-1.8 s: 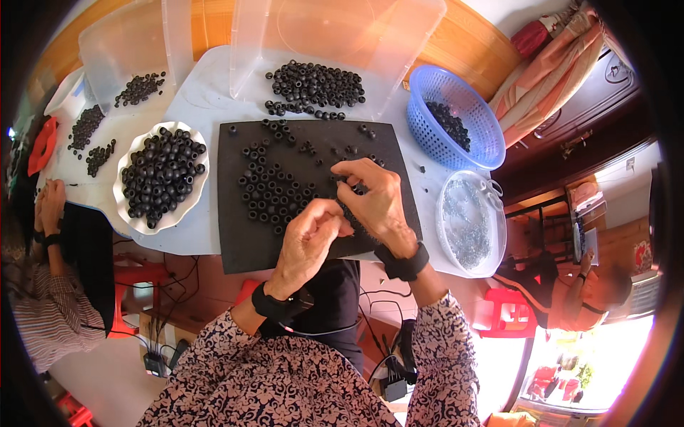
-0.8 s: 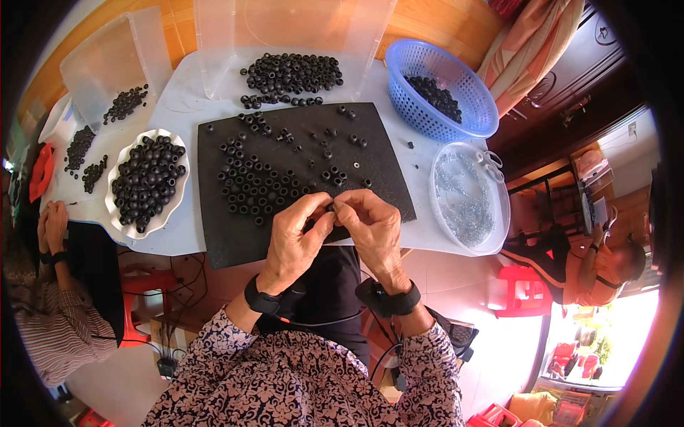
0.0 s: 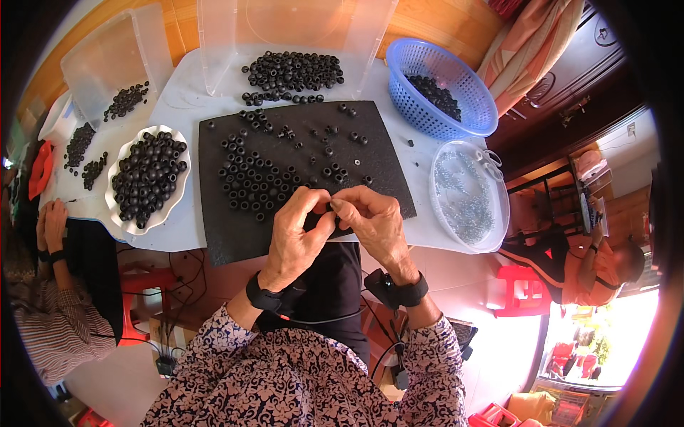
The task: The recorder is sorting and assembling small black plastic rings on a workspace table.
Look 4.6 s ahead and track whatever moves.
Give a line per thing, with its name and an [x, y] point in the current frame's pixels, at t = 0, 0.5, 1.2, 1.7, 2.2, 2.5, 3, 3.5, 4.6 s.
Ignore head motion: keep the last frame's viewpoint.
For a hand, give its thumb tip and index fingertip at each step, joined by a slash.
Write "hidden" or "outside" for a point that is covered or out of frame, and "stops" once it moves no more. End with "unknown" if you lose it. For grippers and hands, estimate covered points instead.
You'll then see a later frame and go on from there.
right hand: [339, 205]/[334, 202] [352, 199]/[349, 196] [343, 203]/[342, 193] [340, 199]/[334, 189] [320, 162]/[317, 152] [340, 176]/[336, 167] [344, 202]/[334, 194] [339, 204]/[334, 194] [344, 195]/[336, 187]

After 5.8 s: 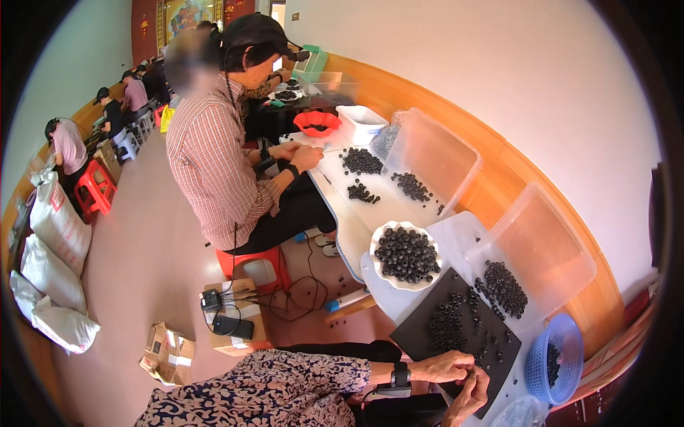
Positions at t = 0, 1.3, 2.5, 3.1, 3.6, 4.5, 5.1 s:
black plastic ring bead: hidden hidden hidden [463, 377] [470, 378] [481, 382] hidden
left hand: [462, 376]/[463, 374] [465, 374]/[465, 376] [462, 383]/[465, 383] [461, 375]/[465, 375] [461, 375]/[461, 375] [466, 368]/[460, 381] [461, 359]/[457, 368]
right hand: [473, 375]/[473, 369] [461, 379]/[475, 372] [461, 384]/[471, 379] [453, 381]/[471, 371] [455, 380]/[471, 371] [474, 380]/[485, 375] [530, 353]/[536, 348]

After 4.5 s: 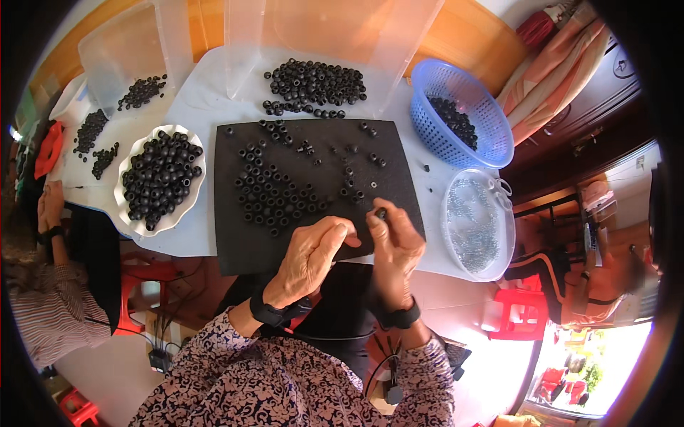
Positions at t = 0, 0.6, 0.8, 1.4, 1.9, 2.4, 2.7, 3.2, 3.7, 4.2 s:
black plastic ring bead: hidden hidden hidden hidden hidden hidden hidden hidden [304, 146] [314, 195]
left hand: [340, 226]/[352, 237] [324, 218]/[334, 225] [332, 226]/[337, 232] [328, 221]/[334, 218] [336, 231]/[340, 226] [342, 238]/[343, 230] [346, 239]/[346, 228] [347, 241]/[346, 230] [343, 234]/[346, 233] [301, 199]/[311, 195]
right hand: [371, 219]/[378, 202] [418, 133]/[420, 122] [369, 152]/[363, 140] [361, 172]/[355, 164] [348, 161]/[341, 151] [325, 163]/[320, 155] [323, 159]/[316, 150] [300, 145]/[296, 142] [307, 151]/[302, 142] [319, 204]/[319, 192]

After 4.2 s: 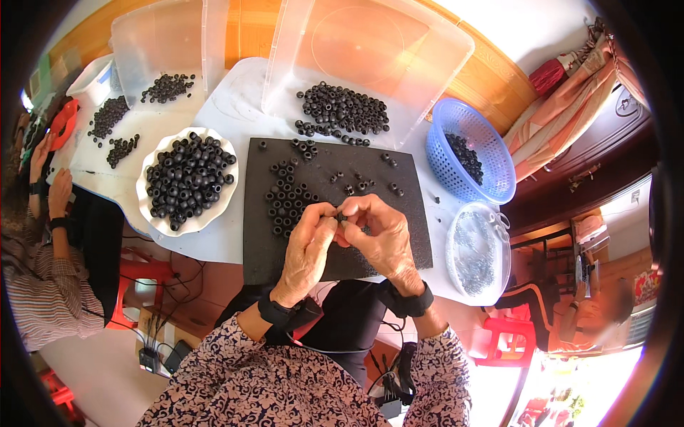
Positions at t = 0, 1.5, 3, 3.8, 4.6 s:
black plastic ring bead: [340, 217] [355, 237] [354, 241] [354, 247] [361, 251]
left hand: [328, 219]/[336, 216] [356, 245]/[356, 235] [353, 248]/[357, 236] [350, 251]/[356, 244] [359, 258]/[362, 246]
right hand: [344, 225]/[345, 215] [364, 233]/[362, 234] [362, 245]/[361, 242] [381, 240]/[383, 238] [372, 194]/[368, 185]

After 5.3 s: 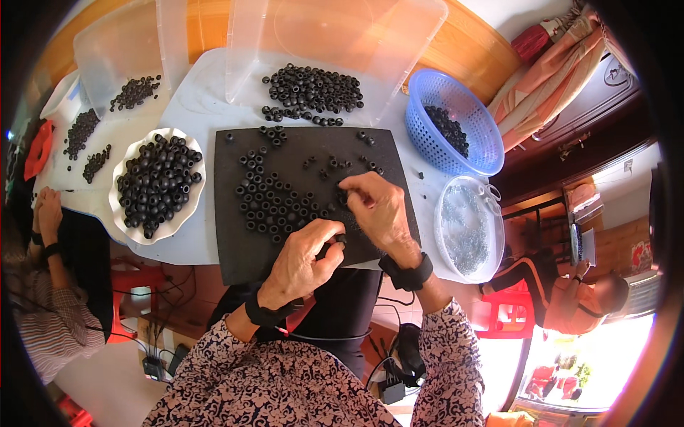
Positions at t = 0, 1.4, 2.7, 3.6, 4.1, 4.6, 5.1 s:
black plastic ring bead: [341, 238] [314, 203] [258, 209] [329, 233] [327, 229] stops
left hand: [336, 245]/[341, 231] [314, 211]/[317, 199] [255, 215]/[268, 198] [326, 241]/[333, 231] [326, 237]/[332, 228] [323, 238]/[331, 230] [320, 236]/[329, 230]
right hand: [356, 193]/[349, 184] [341, 171]/[333, 162] [279, 267]/[271, 251] [342, 232]/[335, 222] [342, 230]/[333, 222] [342, 236]/[335, 226] [468, 226]/[465, 217]

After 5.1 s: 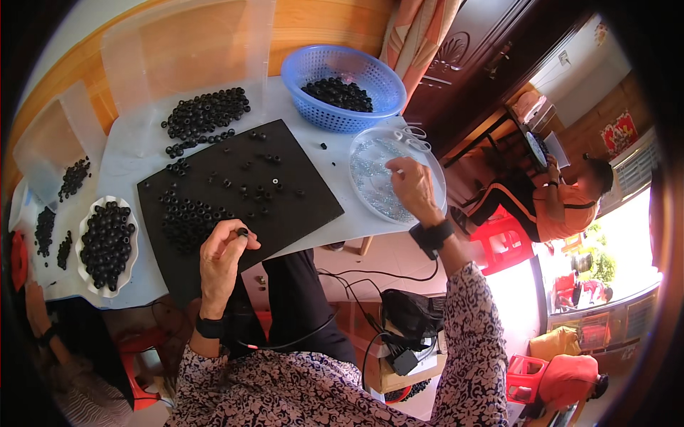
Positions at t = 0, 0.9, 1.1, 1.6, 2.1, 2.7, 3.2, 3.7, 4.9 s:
pinch of small clear rings: hidden hidden hidden [364, 170] [376, 157] [265, 186] stops
left hand: [240, 238]/[247, 230] [249, 239]/[252, 230] [250, 239]/[252, 230] [250, 241]/[254, 232] [254, 239]/[255, 230] [256, 243]/[257, 233] [254, 246]/[256, 233] [255, 247]/[256, 233] [247, 232]/[251, 225]
right hand: [394, 174]/[387, 167] [373, 191]/[376, 175] [374, 189]/[376, 172] [363, 182]/[360, 165] [367, 162]/[367, 160] [289, 170]/[287, 166] [291, 168]/[287, 161] [293, 168]/[288, 160] [262, 217]/[255, 214]

